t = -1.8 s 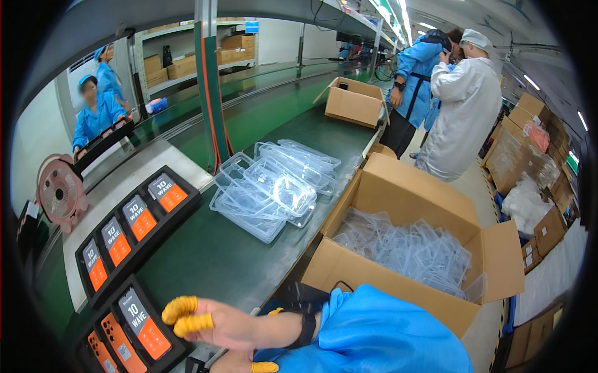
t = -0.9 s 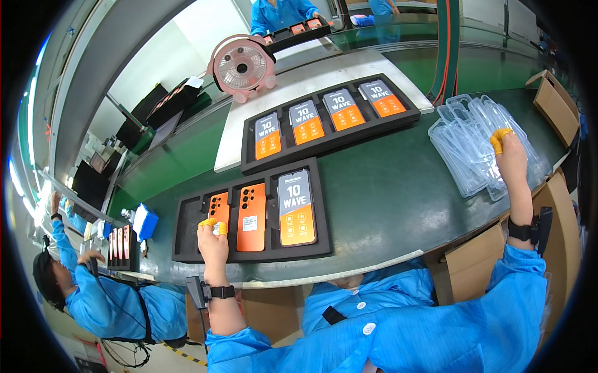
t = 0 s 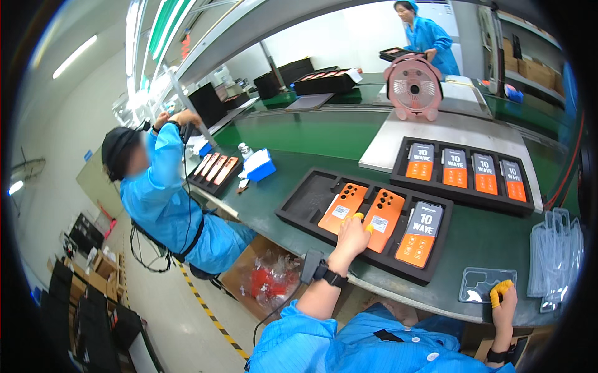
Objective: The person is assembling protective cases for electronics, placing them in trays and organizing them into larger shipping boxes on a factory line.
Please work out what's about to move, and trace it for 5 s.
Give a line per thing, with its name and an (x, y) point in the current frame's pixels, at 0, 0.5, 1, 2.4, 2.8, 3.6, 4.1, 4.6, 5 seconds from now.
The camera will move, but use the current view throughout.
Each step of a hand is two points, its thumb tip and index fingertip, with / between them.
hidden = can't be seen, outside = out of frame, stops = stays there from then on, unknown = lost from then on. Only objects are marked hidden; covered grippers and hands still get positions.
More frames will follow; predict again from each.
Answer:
orange smartphone with 10 WAVE screen film: (383, 220) (390, 198) (501, 265) (475, 294) (472, 290) (467, 294) (464, 290) (488, 288) (473, 287)
clear plastic phone case: (488, 285) (489, 285) hidden (471, 295) (468, 291) (466, 294) (463, 290) (488, 288) (473, 287)
left hand: (371, 226)/(362, 218) (382, 211)/(385, 210) (474, 273)/(479, 259) (448, 315)/(457, 258) (450, 302)/(451, 278) (449, 297)/(449, 281) (445, 290)/(446, 274) (451, 317)/(464, 284) (446, 306)/(450, 293)
right hand: (494, 291)/(497, 292) (503, 285)/(511, 273) (508, 267)/(510, 255) (460, 309)/(489, 270) (452, 308)/(492, 267) (467, 300)/(488, 288) (463, 296)/(484, 288) (484, 295)/(491, 277) (472, 295)/(479, 279)

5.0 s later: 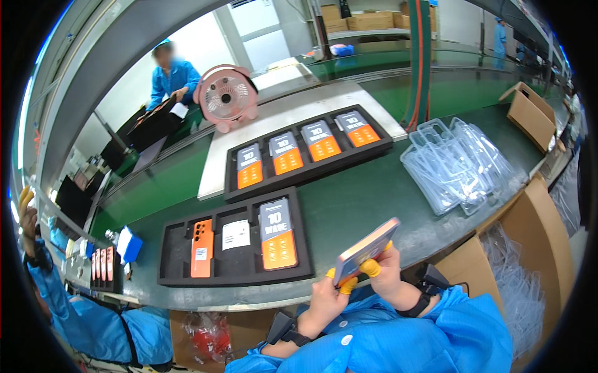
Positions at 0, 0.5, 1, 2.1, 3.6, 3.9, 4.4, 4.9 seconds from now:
orange smartphone with 10 WAVE screen film: (366, 252) (374, 249) (378, 239) (227, 228) (230, 243) stops
clear plastic phone case: (366, 252) (374, 249) (378, 239) (227, 228) hidden hidden hidden hidden
left hand: (354, 279)/(349, 267) (355, 277)/(352, 265) (315, 264)/(311, 252) (218, 245)/(222, 239) (129, 356)/(130, 360) outside (169, 359)/(168, 360) (152, 348)/(151, 349)
right hand: (363, 265)/(364, 244) (368, 259)/(371, 241) (372, 247)/(377, 227) (361, 242)/(361, 235) (367, 237)/(366, 226) (360, 266)/(352, 245) (360, 270)/(344, 258) (360, 270)/(347, 259)

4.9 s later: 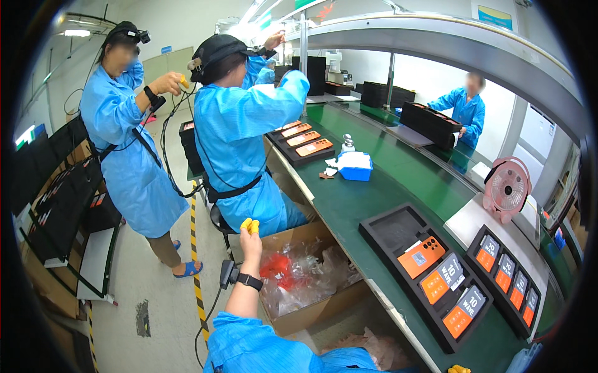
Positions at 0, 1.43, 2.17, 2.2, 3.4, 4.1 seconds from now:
left hand: (255, 221)/(251, 218) (373, 275)/(375, 263) (387, 294)/(391, 282) (388, 295)/(392, 283) (446, 346)/(468, 325) (442, 308)/(450, 283)

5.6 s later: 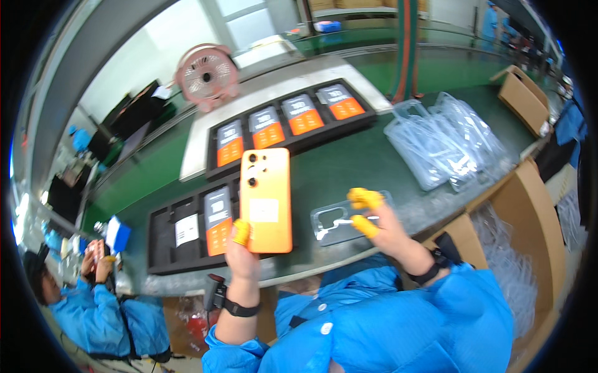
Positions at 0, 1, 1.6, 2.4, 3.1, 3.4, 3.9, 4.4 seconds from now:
orange smartphone with 10 WAVE screen film: (265, 200) (336, 230) (315, 228) (328, 222) (325, 203) (333, 200) (346, 194) (325, 195)
clear plastic phone case: (350, 218) (339, 230) (317, 227) (329, 221) (326, 203) (333, 199) (345, 194) (328, 195)
left hand: (236, 224)/(244, 215) (319, 243)/(314, 215) (318, 249)/(292, 215) (307, 235)/(296, 221) (339, 235)/(331, 224) (349, 234)/(338, 221) (352, 235)/(342, 222) (334, 231)/(332, 221)
right hand: (352, 219)/(354, 192) (361, 246)/(350, 200) (325, 244)/(341, 191) (347, 222)/(350, 201) (350, 213)/(346, 208) (354, 213)/(352, 207) (357, 219)/(354, 209) (347, 221)/(348, 207)

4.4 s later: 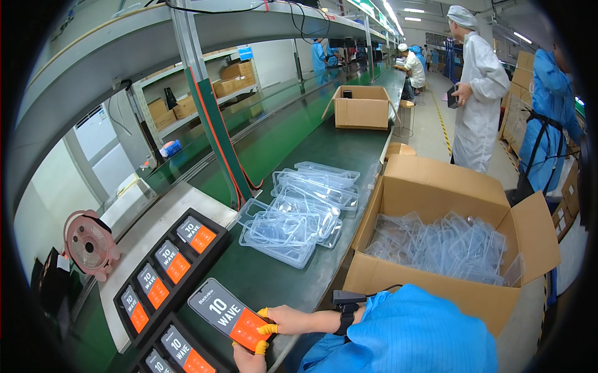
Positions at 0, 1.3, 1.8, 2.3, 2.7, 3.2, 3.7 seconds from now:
orange smartphone with 10 WAVE screen film: (232, 316) (227, 314) (225, 315) (227, 316) (227, 319) (126, 348) hidden
clear plastic phone case: (232, 316) (227, 314) (225, 315) (227, 316) (227, 319) (126, 348) hidden
left hand: (258, 339)/(252, 332) (250, 338)/(242, 332) (246, 341)/(239, 334) (239, 363)/(228, 354) (256, 353)/(247, 347) (206, 371)/(206, 365) outside
right hand: (260, 328)/(255, 316) (257, 331)/(252, 314) (257, 333)/(253, 318) (261, 340)/(252, 327) (263, 343)/(252, 330) (257, 323)/(250, 324) (257, 321)/(253, 323)

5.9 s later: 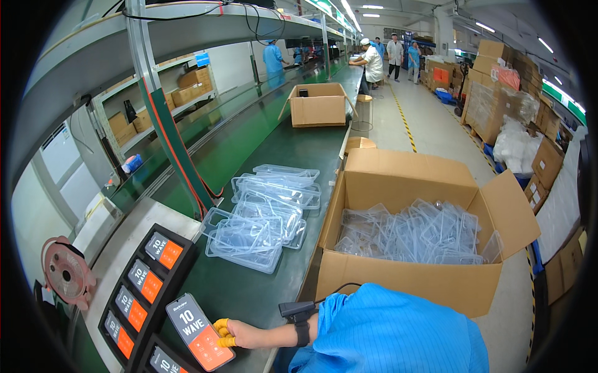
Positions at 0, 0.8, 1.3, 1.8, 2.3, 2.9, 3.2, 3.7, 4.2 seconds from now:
orange smartphone with 10 WAVE screen film: outside outside outside outside outside outside outside outside (123, 279)
orange smartphone with 10 WAVE screen film: (200, 331) (201, 333) (200, 335) (198, 347) hidden outside outside hidden (112, 309)
clear plastic phone case: (200, 331) (200, 333) (200, 335) (198, 348) hidden hidden hidden hidden hidden
black foam phone tray: (163, 359) (163, 359) (163, 359) (163, 359) (163, 359) (163, 359) outside outside (127, 286)
left hand: outside outside outside outside/(217, 372) unknown
right hand: (217, 341)/(211, 333) (219, 341)/(210, 332) (218, 344)/(208, 333) (226, 357)/(208, 344) (232, 346)/(220, 336) (231, 349)/(218, 335) (235, 363)/(218, 350) (207, 368)/(202, 345) (171, 230)/(175, 216)

